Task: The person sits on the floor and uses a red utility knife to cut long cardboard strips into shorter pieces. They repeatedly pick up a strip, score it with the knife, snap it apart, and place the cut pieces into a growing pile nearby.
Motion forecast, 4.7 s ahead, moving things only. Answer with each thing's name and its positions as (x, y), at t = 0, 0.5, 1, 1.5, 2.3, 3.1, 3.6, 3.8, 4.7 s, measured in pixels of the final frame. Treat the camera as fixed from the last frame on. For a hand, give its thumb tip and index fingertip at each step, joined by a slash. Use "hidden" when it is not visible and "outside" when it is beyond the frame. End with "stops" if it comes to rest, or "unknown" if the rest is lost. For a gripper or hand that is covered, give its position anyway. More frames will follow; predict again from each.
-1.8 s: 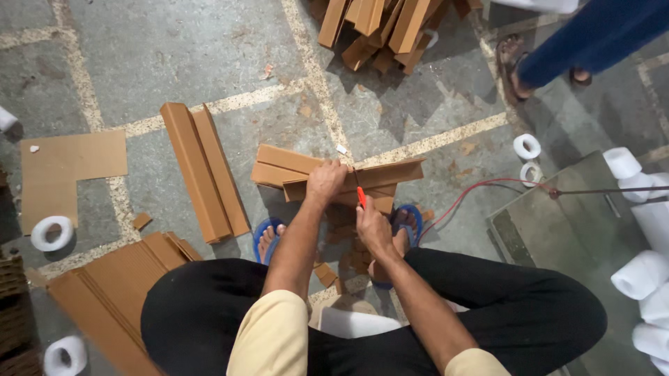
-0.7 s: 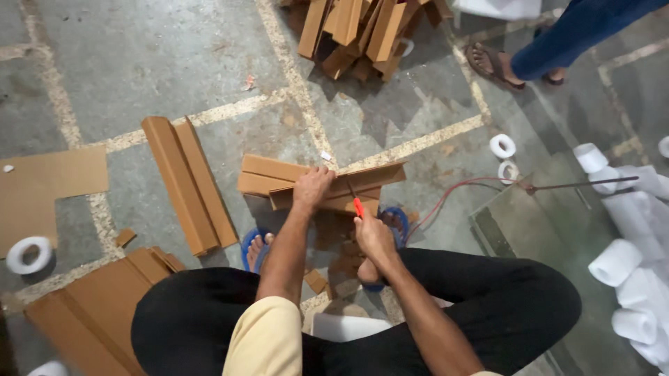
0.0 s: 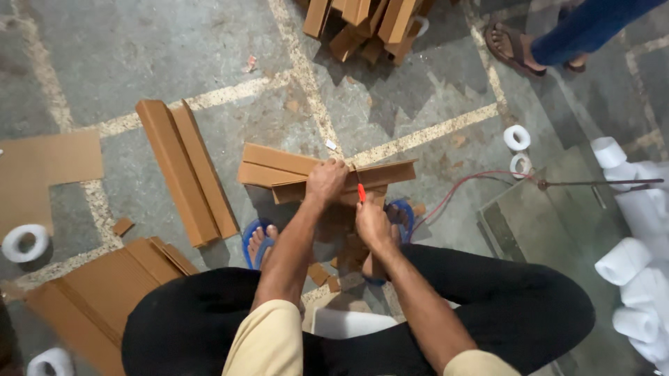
red utility knife: (362, 192) (362, 194) (341, 270) stops
notched cardboard template strip: (347, 181) (349, 179) (351, 186) (350, 192) (393, 216) (393, 216) (393, 216) (393, 216) (341, 227)
angled cardboard strip: (348, 170) (351, 171) (357, 182) (373, 139) (544, 212) (420, 198) (405, 67) outside outside
angled cardboard strip: (174, 172) (174, 172) (174, 172) (174, 172) (174, 172) (174, 172) (174, 172) (174, 172) (181, 144)
left hand: (341, 176)/(342, 173) (339, 176)/(340, 172) (328, 191)/(338, 169) (333, 182)/(337, 170) (411, 173)/(408, 171) (364, 173)/(357, 172) (338, 121)/(334, 111) (302, 119)/(290, 107) (211, 180)/(185, 167)
right hand: (359, 204)/(368, 203) (358, 208)/(365, 204) (349, 204)/(354, 188) (373, 140)/(366, 129) (432, 166)/(424, 167) (381, 215)/(379, 205) (376, 126)/(374, 118) (405, 39)/(410, 31) (372, 199)/(366, 188)

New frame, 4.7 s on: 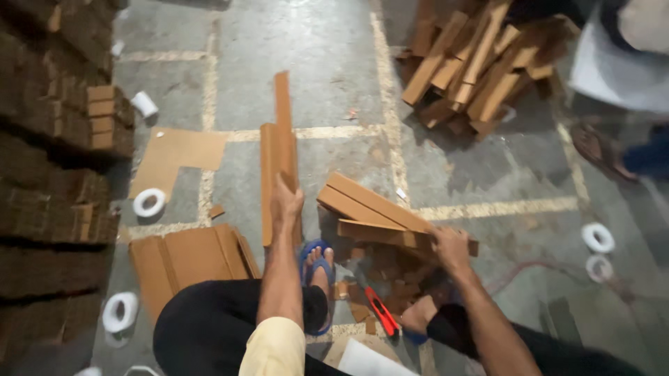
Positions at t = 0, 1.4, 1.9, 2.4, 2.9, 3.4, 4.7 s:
red utility knife: (378, 309) (378, 309) (378, 309) (393, 273) (418, 228) (419, 227) (427, 229)
notched cardboard template strip: (406, 238) (421, 215) (430, 207) (414, 214) (414, 210) stops
angled cardboard strip: (284, 151) (417, 210) (424, 202) (413, 207) (413, 203) stops
left hand: (296, 186)/(280, 171) (345, 201)/(344, 198) (360, 187)/(357, 173) (394, 206)/(394, 208) (397, 204)/(398, 203) (398, 203)/(400, 203) (402, 200)/(406, 197)
right hand: (433, 240)/(428, 228) (474, 229)/(479, 226) (387, 271)/(393, 268) (395, 289)/(396, 278) (412, 237)/(421, 231) (412, 239)/(420, 236) (421, 241)/(430, 237)

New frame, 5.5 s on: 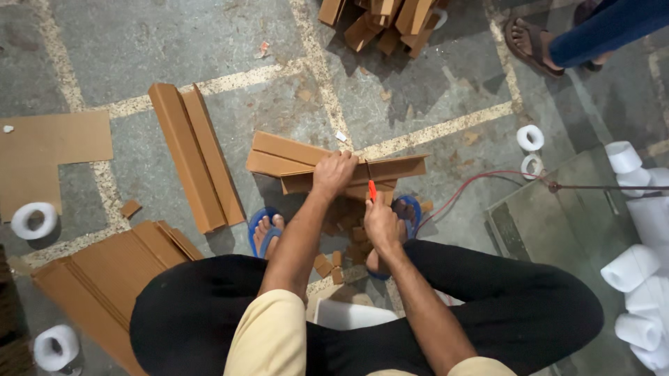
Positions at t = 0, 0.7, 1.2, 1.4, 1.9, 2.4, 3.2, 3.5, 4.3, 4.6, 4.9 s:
red utility knife: (372, 189) (369, 189) (345, 259) stops
notched cardboard template strip: (356, 174) (359, 179) (358, 191) (360, 180) (384, 206) (384, 206) (384, 206) (384, 206) (364, 198) (368, 199) (371, 203)
angled cardboard strip: (359, 163) (361, 169) (364, 176) (362, 167) (404, 117) (443, 164) (409, 120) (408, 109) (492, 13) stops
angled cardboard strip: (185, 157) (185, 157) (185, 157) (185, 157) (185, 157) (185, 157) (185, 157) (185, 157) (181, 161) (185, 146) (326, 123)
left hand: (349, 166)/(350, 165) (350, 172)/(351, 169) (340, 196)/(348, 172) (342, 188)/(351, 169) (396, 144)/(397, 136) (426, 158)/(420, 156) (388, 116)/(382, 117) (372, 116)/(370, 116) (212, 194)/(178, 198) (219, 162)/(191, 151) (292, 139)/(295, 128)
right hand: (368, 202)/(376, 199) (366, 201)/(373, 199) (359, 208)/(364, 190) (362, 166)/(360, 162) (402, 136)/(401, 126) (420, 167)/(415, 165) (373, 193)/(373, 177) (380, 165)/(381, 161) (376, 190)/(374, 181) stops

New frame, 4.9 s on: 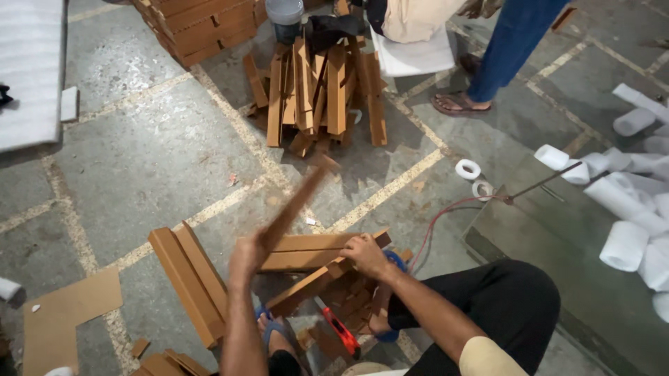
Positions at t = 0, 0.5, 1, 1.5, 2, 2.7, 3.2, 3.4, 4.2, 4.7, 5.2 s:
red utility knife: (340, 330) (340, 330) (340, 330) (340, 330) (340, 330) (340, 330) (331, 335) (346, 305) (348, 276) (334, 275) (333, 269)
notched cardboard template strip: (329, 273) (337, 264) (323, 263) (324, 257) (324, 255) (322, 261) (323, 266) (320, 263) (331, 265) (327, 263) (328, 261)
angled cardboard strip: (284, 219) (326, 251) (322, 253) (323, 247) (323, 246) (321, 251) (322, 255) (319, 252) (329, 254) (323, 253) (324, 251)
left hand: (263, 242)/(264, 232) (299, 270)/(294, 261) (259, 275)/(245, 259) (258, 265)/(254, 260) (262, 267)/(256, 261) (308, 255)/(309, 253) (305, 262)/(306, 260) (306, 259)/(305, 256) (316, 262)/(317, 260) stops
right hand: (352, 262)/(342, 256) (349, 248)/(344, 242) (381, 248)/(389, 228) (379, 241)/(383, 237) (383, 240)/(386, 235) (347, 305)/(353, 304) (346, 346)/(343, 336) (348, 317)/(347, 302) (349, 287)/(354, 273) (342, 285)/(346, 272) (340, 280)/(349, 275)

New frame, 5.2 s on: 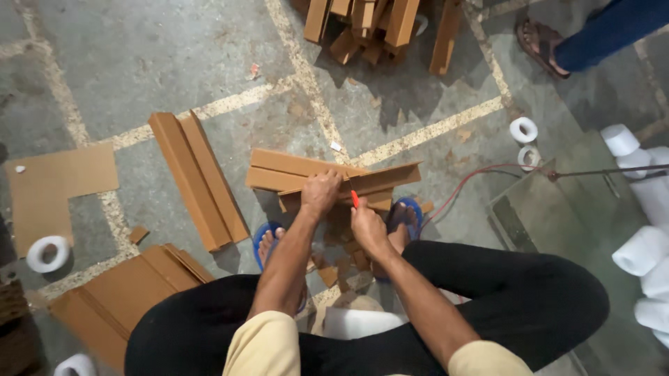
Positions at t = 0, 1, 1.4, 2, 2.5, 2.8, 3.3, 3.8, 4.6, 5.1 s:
red utility knife: (355, 198) (366, 200) (366, 193) (361, 181) (352, 270) stops
notched cardboard template strip: (350, 188) (348, 189) (350, 177) (354, 180) (364, 195) (357, 195) (369, 209) (440, 276) stops
angled cardboard strip: (350, 178) (349, 175) (351, 169) (354, 171) (360, 179) (352, 179) (367, 128) (467, 132) (426, 171) (399, 134)
left hand: (335, 185)/(336, 181) (341, 177)/(342, 171) (343, 175)/(345, 171) (344, 175)/(346, 170) (343, 193)/(347, 174) (333, 200)/(341, 177) (356, 182)/(354, 163) (427, 135)/(433, 134) (407, 154)/(414, 158) (372, 139)/(366, 135)
right hand: (353, 209)/(363, 206) (364, 208)/(371, 203) (364, 206)/(373, 204) (357, 191)/(365, 190) (352, 227)/(354, 211) (350, 179)/(346, 176) (380, 134)/(377, 126) (441, 143)/(439, 138) (432, 161)/(423, 166) (367, 222)/(362, 209)

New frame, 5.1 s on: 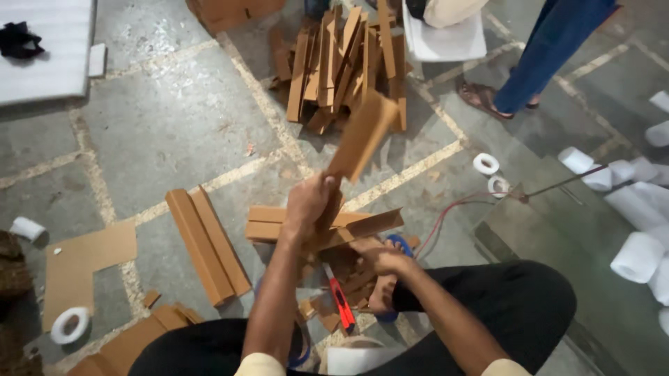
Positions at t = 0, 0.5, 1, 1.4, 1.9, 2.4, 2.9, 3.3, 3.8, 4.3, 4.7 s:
notched cardboard template strip: (343, 233) (343, 233) (323, 215) (327, 216) (340, 240) (336, 248) (325, 236) (334, 234) (336, 231) (333, 223) (339, 236)
angled cardboard strip: (343, 167) (353, 105) (356, 59) stops
angled cardboard strip: (198, 247) (198, 247) (182, 239) (186, 240) (259, 182) (332, 226) (322, 229) (335, 225) (336, 222) (331, 214) (337, 227)
left hand: (334, 178)/(330, 177) (313, 166)/(307, 161) (216, 255)/(181, 263) (216, 263)/(187, 277) (241, 220)/(244, 199) (300, 229)/(295, 226) (272, 244)/(267, 233) (274, 243)/(265, 233) (272, 236)/(267, 230) (248, 232)/(244, 229) (322, 227)/(319, 222)
right hand: (353, 256)/(348, 246) (361, 166)/(363, 162) (344, 231)/(343, 217) (346, 226)/(344, 221) (363, 235)/(355, 227) (360, 241)/(354, 232) (356, 220)/(353, 219) (390, 222)/(408, 205) (398, 215)/(402, 211) (369, 230)/(378, 229) (346, 307)/(349, 296)

